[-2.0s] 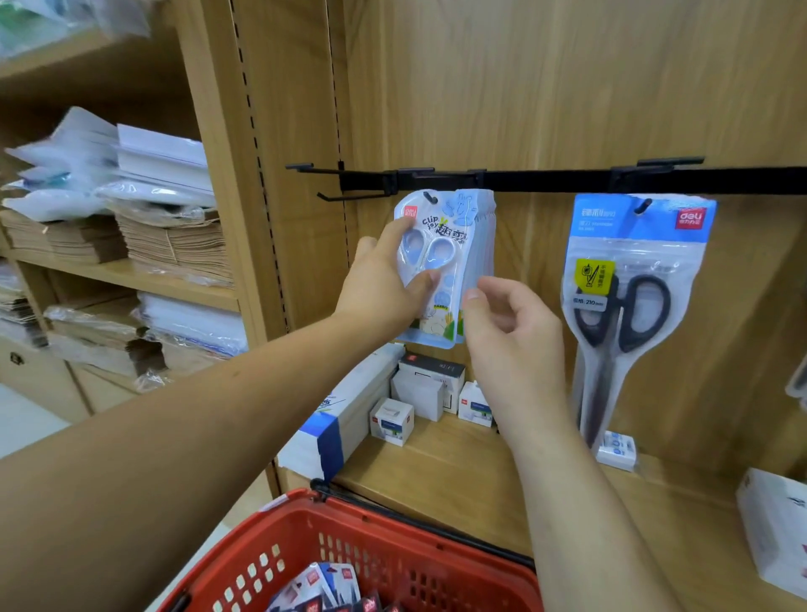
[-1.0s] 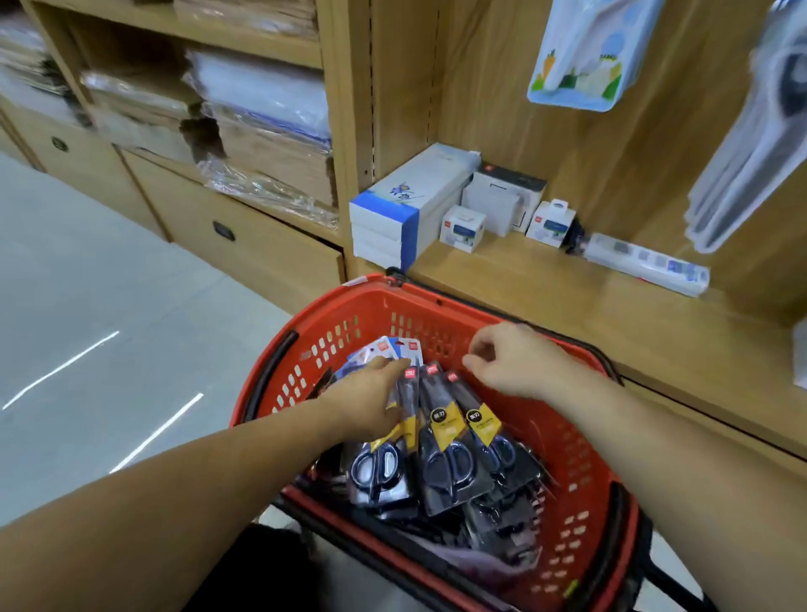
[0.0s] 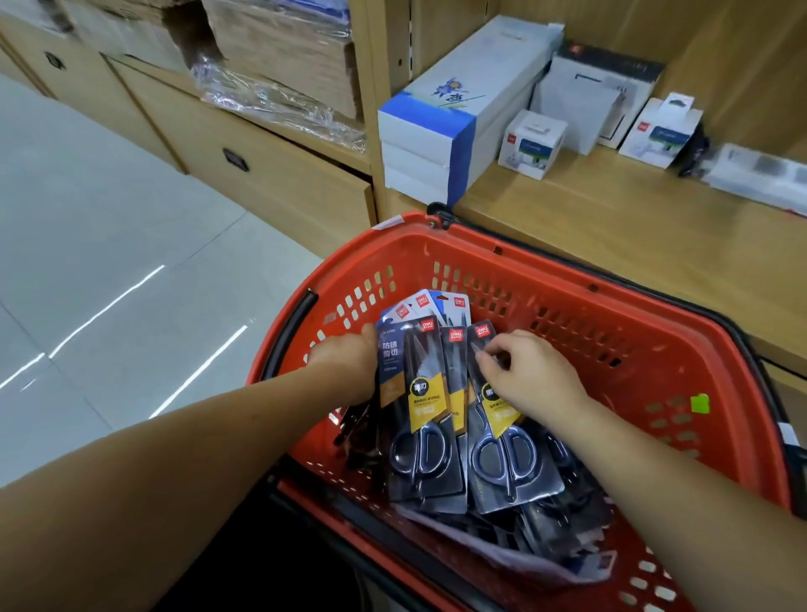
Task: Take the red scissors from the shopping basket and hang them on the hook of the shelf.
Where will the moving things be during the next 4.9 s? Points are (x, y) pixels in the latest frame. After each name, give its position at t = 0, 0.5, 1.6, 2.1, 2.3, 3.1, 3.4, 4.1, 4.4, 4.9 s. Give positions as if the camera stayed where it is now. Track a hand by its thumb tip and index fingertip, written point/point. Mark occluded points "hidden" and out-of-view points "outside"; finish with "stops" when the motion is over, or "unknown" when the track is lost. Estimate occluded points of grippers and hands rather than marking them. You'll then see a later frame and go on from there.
red scissors pack: hidden (346, 389) (717, 214) (649, 237) (624, 246) (537, 276) (522, 180) outside outside outside
red scissors pack: hidden hidden (608, 277) (557, 314) (537, 368) (619, 234) (730, 144) hidden outside hidden
left hand: (364, 373)/(364, 338) (393, 280)/(378, 241) (603, 294)/(563, 154) (534, 324)/(563, 176) (535, 365)/(563, 249) (532, 226)/(549, 229) (492, 167)/(505, 179) outside outside outside
right hand: (477, 351)/(481, 358) (380, 379)/(399, 294) (602, 201)/(610, 182) (573, 275)/(635, 102) (538, 350)/(540, 229) (593, 233)/(606, 222) (658, 173)/(692, 140) outside outside outside

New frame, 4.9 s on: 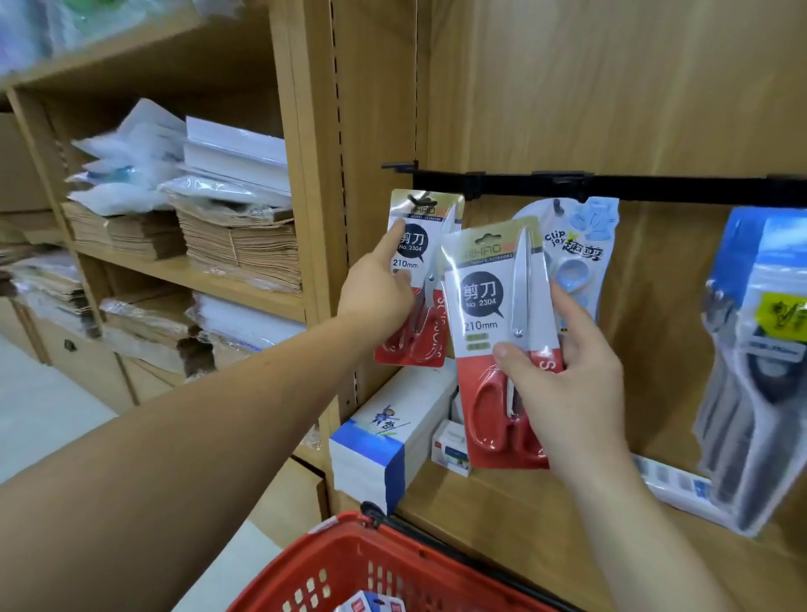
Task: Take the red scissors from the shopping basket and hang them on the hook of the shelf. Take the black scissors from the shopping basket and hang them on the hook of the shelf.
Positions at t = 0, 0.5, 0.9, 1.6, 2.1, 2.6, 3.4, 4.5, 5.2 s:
red scissors pack: (419, 278) (427, 251) (427, 251) (427, 251) (427, 251) (427, 251) (427, 251) hidden hidden
red scissors pack: (504, 343) (483, 353) (473, 347) (402, 305) (412, 284) (410, 255) (410, 255) hidden hidden
red scissors pack: hidden hidden (511, 350) (505, 340) (497, 327) (450, 302) (440, 351) (416, 280) (424, 273)
left hand: (398, 270)/(396, 216) (467, 319)/(465, 317) (491, 330)/(465, 318) (427, 292)/(380, 224) (429, 279)/(397, 220) (470, 328)/(431, 286) (424, 331)/(425, 272) (434, 300)/(389, 231) (413, 355)/(393, 294)
right hand: (503, 348)/(533, 285) (469, 349)/(517, 274) (477, 359)/(508, 278) (527, 345)/(562, 280) (516, 334)/(552, 267) (487, 313)/(495, 256) (471, 341)/(475, 317) (464, 313)/(453, 293) (458, 352)/(444, 360)

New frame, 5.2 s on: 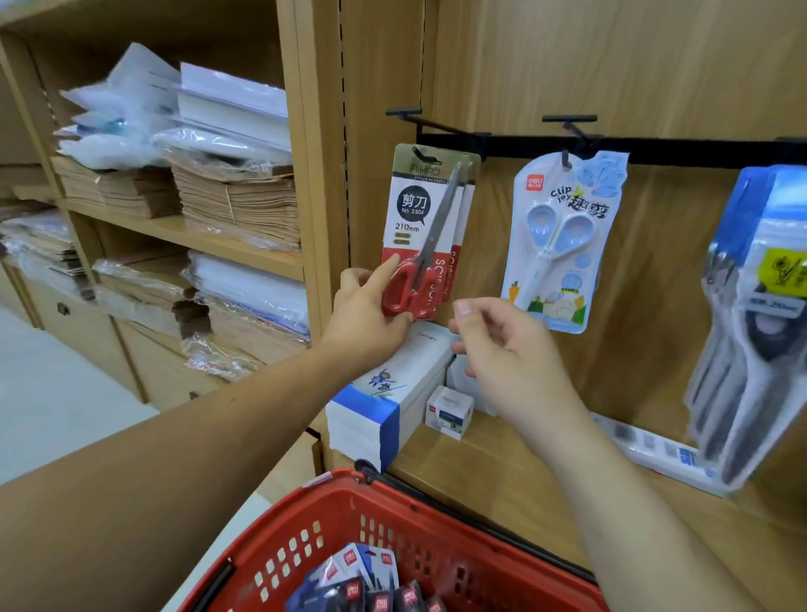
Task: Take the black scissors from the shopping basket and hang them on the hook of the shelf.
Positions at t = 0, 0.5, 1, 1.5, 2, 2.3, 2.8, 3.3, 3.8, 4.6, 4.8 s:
black scissors pack: hidden hidden hidden hidden hidden hidden hidden hidden outside outside (362, 522)
black scissors pack: hidden outside outside outside outside outside outside outside outside outside (516, 595)
left hand: (412, 313)/(394, 252) (387, 550)/(374, 483) outside outside outside outside outside outside outside (344, 560)/(359, 534) (335, 456)/(361, 435)
right hand: (459, 301)/(445, 309) (392, 546)/(403, 533) outside outside outside outside outside outside/(456, 577) outside (436, 568)/(455, 525) (477, 450)/(503, 394)

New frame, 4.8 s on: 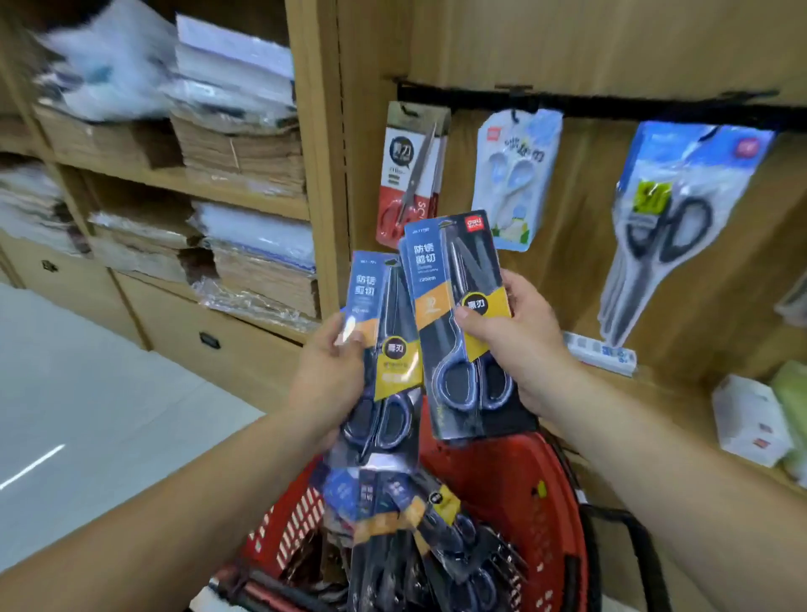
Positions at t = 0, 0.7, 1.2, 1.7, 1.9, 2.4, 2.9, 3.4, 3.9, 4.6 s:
black scissors pack: (382, 360) outside outside outside outside outside outside hidden hidden hidden
black scissors pack: (467, 326) outside outside outside outside outside outside outside outside outside
left hand: (358, 331)/(375, 316) outside outside outside outside outside outside outside outside outside
right hand: (451, 314)/(467, 282) outside outside outside outside outside outside outside outside outside

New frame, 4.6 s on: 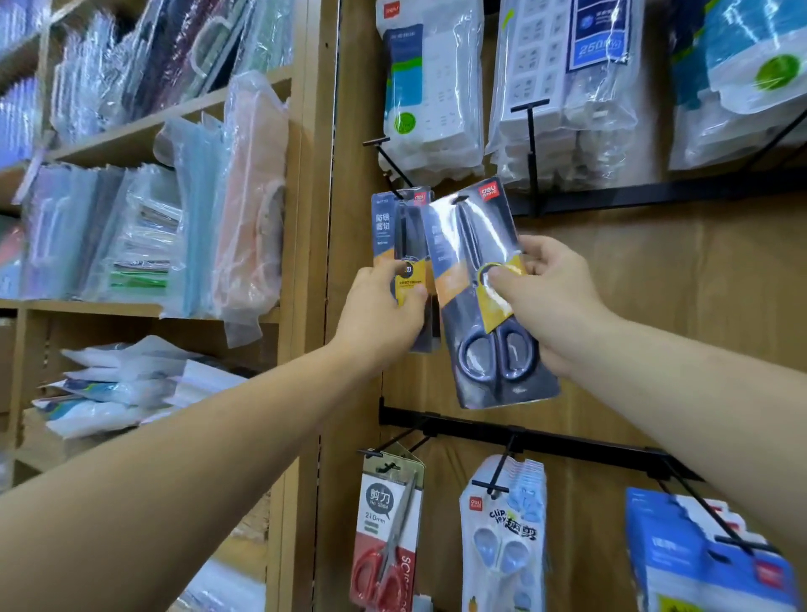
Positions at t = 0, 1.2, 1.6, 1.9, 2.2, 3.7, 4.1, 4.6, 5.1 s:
black scissors pack: (488, 294) (381, 267) (394, 271) (401, 265) stops
left hand: (422, 288)/(407, 262) (413, 302)/(378, 261) (412, 319)/(367, 267) (409, 414)/(379, 361) outside outside outside outside outside
right hand: (485, 273)/(503, 241) (435, 267)/(438, 296) (446, 306)/(458, 342) (440, 408)/(462, 436) outside outside outside outside outside

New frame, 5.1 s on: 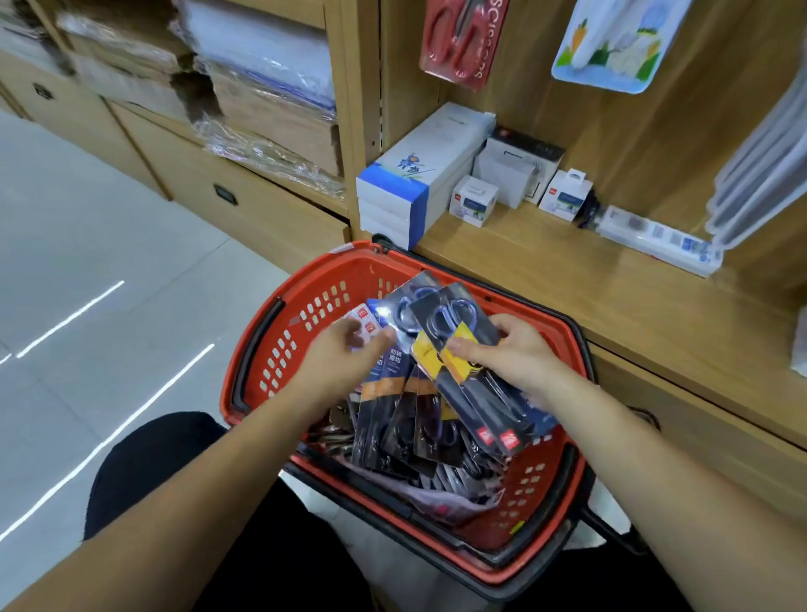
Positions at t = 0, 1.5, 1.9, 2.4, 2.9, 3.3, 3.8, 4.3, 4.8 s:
black scissors pack: hidden hidden (450, 164) outside hidden hidden hidden hidden hidden
black scissors pack: (482, 366) (514, 256) (647, 134) hidden hidden hidden hidden hidden hidden
large black scissors pack: (435, 347) (470, 324) (524, 279) (694, 16) hidden hidden hidden hidden hidden
left hand: (400, 330)/(363, 319) (439, 281)/(464, 297) (467, 253)/(485, 246) outside unknown
right hand: (446, 344)/(463, 335) (478, 251)/(482, 248) (545, 182)/(565, 162) outside unknown

